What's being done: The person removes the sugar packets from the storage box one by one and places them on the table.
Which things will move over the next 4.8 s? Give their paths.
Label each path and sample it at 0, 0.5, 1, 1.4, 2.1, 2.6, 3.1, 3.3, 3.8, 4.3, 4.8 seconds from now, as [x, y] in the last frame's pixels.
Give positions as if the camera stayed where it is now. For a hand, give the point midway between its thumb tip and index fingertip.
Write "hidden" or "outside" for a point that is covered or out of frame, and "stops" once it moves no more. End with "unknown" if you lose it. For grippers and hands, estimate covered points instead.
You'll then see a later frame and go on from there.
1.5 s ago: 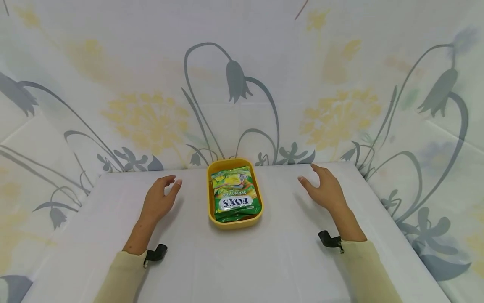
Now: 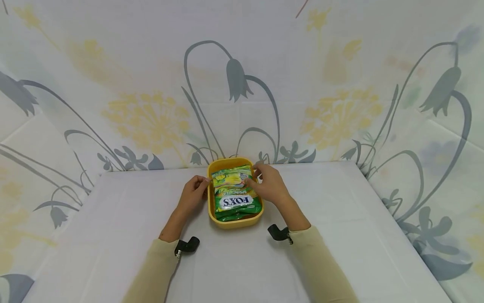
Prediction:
green Fox's candy packet: [236, 192] [234, 192] [233, 191] [233, 190] [237, 187] [256, 174] [272, 170] [277, 170] [283, 175] [282, 180] [282, 180]
right hand: [251, 178] [248, 181] [245, 177] [245, 178] [249, 173] [269, 164] [285, 160] [289, 161] [295, 165] [293, 169] [295, 171]

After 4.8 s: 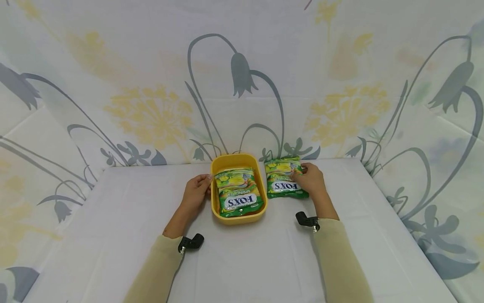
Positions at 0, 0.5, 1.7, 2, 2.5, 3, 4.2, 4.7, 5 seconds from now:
green Fox's candy packet: [238, 192] [238, 192] [236, 192] [237, 192] [238, 192] [239, 190] [265, 172] [284, 164] [293, 163]
right hand: [298, 168] [289, 158] [245, 178] [248, 179] [250, 179] [250, 179] [277, 158] [297, 153] [306, 152]

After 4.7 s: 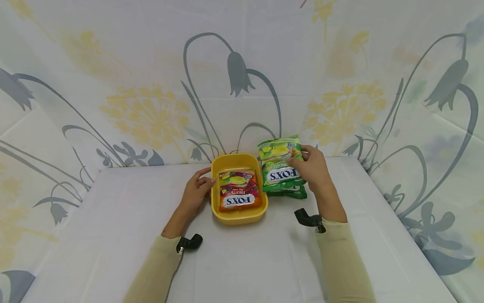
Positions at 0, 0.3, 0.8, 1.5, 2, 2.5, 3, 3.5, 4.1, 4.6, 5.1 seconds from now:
green Fox's candy packet: [281, 163] [290, 163] [305, 163] [319, 167] [324, 172] [323, 175] stops
right hand: [294, 152] [304, 151] [318, 151] [335, 157] [338, 161] [339, 164] [339, 164] [330, 153] [304, 149] [277, 154] [258, 163]

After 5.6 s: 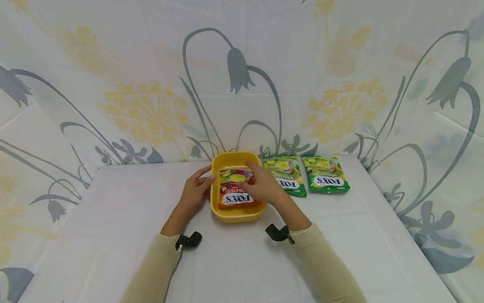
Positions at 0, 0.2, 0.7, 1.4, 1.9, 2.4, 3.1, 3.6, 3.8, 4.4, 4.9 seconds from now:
red Fox's Fruits candy packet: [237, 187] [237, 187] [234, 187] [235, 189] [236, 189] [238, 188] [246, 186] [262, 189] [269, 192] [286, 197] [292, 200]
right hand: [245, 173] [242, 175] [242, 179] [244, 179] [245, 179] [249, 174] [262, 171] [278, 174] [284, 177] [299, 182] [301, 187]

